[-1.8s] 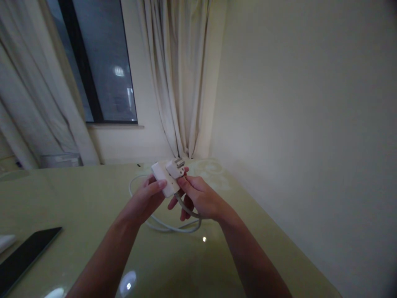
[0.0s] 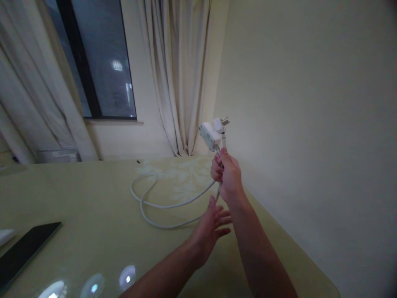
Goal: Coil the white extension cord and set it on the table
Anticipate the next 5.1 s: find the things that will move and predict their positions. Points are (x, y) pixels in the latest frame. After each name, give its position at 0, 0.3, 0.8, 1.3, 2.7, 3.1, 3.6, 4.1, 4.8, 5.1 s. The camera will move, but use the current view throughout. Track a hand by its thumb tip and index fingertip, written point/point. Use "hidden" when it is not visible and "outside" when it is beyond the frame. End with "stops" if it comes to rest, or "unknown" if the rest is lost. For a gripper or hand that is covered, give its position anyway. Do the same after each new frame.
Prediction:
white extension cord: (195, 195) (213, 177) (210, 183) (202, 201) (192, 194) (171, 194) (187, 201) (194, 171) (177, 171) (177, 172)
left hand: (208, 194)/(227, 206) (176, 180)/(181, 177) (143, 173)/(146, 175) (159, 166)/(164, 172) (199, 205)/(197, 208) (184, 191)/(182, 201) (192, 185)/(193, 178) (210, 192)/(228, 213) (179, 175)/(182, 171) (181, 177)/(178, 177)
right hand: (223, 144)/(220, 163) (240, 141)/(232, 162) (241, 140)/(235, 162) (218, 148)/(224, 163) (181, 178)/(183, 174) (170, 180)/(168, 183) (183, 171)/(183, 179) (208, 150)/(198, 157) (197, 161)/(191, 163) (204, 160)/(198, 163)

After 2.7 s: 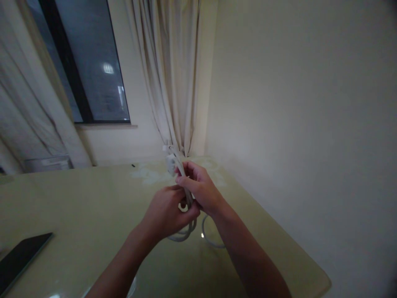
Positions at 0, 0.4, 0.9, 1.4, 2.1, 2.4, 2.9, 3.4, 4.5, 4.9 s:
white extension cord: (186, 195) (166, 196) (182, 202) (187, 172) (171, 173) (172, 174) (174, 174) (172, 176) (173, 186) (178, 189)
left hand: (195, 205)/(192, 208) (178, 192)/(177, 203) (187, 186)/(188, 179) (205, 191)/(223, 211) (174, 176)/(176, 173) (175, 179)/(172, 179) (168, 178)/(160, 173) (168, 172)/(160, 166) (170, 176)/(170, 173) (169, 182)/(175, 172)
right hand: (174, 179)/(176, 175) (164, 182)/(163, 185) (177, 172)/(177, 181) (200, 151)/(192, 158) (190, 162)/(185, 164) (197, 160)/(192, 164) (196, 156)/(195, 164) (190, 162)/(190, 166) (171, 173)/(179, 183) (171, 178)/(181, 188)

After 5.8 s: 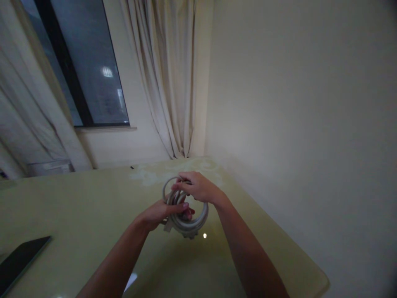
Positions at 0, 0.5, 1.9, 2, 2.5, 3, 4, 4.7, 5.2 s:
white extension cord: (186, 211) (184, 205) (201, 189) (207, 187) (208, 186) (204, 183) (204, 181) (188, 182) (182, 187)
left hand: (189, 204)/(187, 211) (184, 190)/(177, 173) (183, 199)/(184, 185) (187, 203)/(188, 189) (188, 209)/(189, 197) (186, 209)/(187, 200) (182, 210)/(185, 210) (173, 190)/(156, 175) (165, 176)/(170, 171)
right hand: (171, 184)/(178, 188) (184, 168)/(178, 170) (213, 190)/(215, 183) (217, 189)/(220, 181) (212, 184)/(217, 174) (197, 187)/(202, 180) (202, 186)/(201, 178) (185, 172)/(186, 174) (184, 169)/(190, 174)

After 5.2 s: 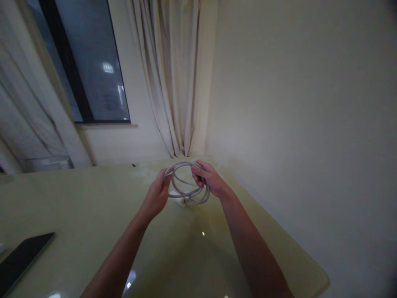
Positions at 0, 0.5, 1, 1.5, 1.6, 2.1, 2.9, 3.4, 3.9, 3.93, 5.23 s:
white extension cord: (187, 185) (181, 190) (173, 190) (175, 187) (175, 188) (176, 196) (175, 198) (179, 186) (181, 184) (181, 184) (157, 190)
left hand: (171, 175)/(175, 170) (174, 171)/(174, 180) (154, 165)/(159, 168) (164, 170)/(165, 181) (164, 171)/(166, 183) (164, 168)/(164, 182) (163, 165)/(163, 181) (172, 185)/(175, 184) (163, 168)/(177, 182) (165, 166)/(176, 181) (143, 160)/(142, 174)
right hand: (190, 168)/(195, 173) (187, 167)/(191, 173) (181, 170)/(185, 175) (181, 168)/(184, 172) (185, 166)/(187, 171) (190, 159)/(190, 168) (182, 165)/(190, 172) (207, 148)/(202, 160) (200, 152)/(195, 163) (199, 153)/(194, 163) (176, 170)/(170, 175)

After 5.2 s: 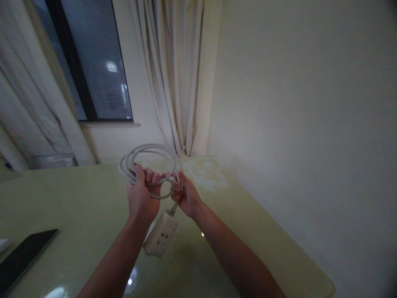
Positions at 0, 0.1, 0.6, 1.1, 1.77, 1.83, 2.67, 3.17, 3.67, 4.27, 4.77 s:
white extension cord: (158, 190) (160, 193) (186, 191) (204, 194) (208, 195) (208, 195) (208, 195) (208, 195) (202, 196) (180, 173) (170, 181)
left hand: (144, 160)/(143, 174) (151, 164)/(151, 177) (192, 190)/(189, 190) (195, 216)/(191, 205) (185, 212)/(187, 210) (185, 212)/(188, 211) (188, 210)/(189, 212) (190, 209)/(175, 215) (190, 209)/(177, 215) (193, 187)/(193, 181) (171, 160)/(172, 165)
right hand: (177, 171)/(171, 176) (173, 173)/(169, 177) (197, 170)/(195, 176) (217, 182)/(220, 183) (172, 216)/(168, 208) (174, 216)/(170, 208) (179, 211)/(175, 201) (210, 168)/(212, 166) (216, 180)/(216, 178) (177, 155)/(177, 149) (166, 171)/(169, 161)

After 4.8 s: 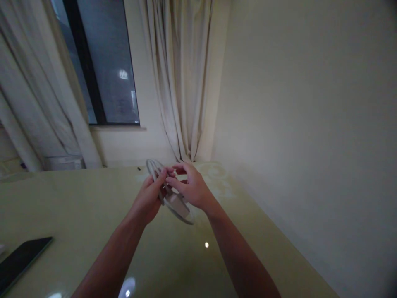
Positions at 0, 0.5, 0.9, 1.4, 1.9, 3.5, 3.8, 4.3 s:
white extension cord: (169, 193) (171, 193) (182, 192) (174, 205) (173, 206) (171, 183) (169, 186) (184, 210)
left hand: (171, 169)/(173, 173) (159, 168)/(161, 172) (150, 180)/(141, 169) (169, 179)/(178, 168) (165, 183)/(176, 175) (138, 159)/(144, 159) (163, 169)/(164, 165) (179, 186)/(176, 196)
right hand: (166, 180)/(170, 169) (177, 176)/(182, 184) (191, 160)/(191, 167) (170, 173)/(168, 179) (170, 176)/(166, 181) (198, 163)/(192, 164) (184, 187)/(173, 186) (181, 177)/(176, 175)

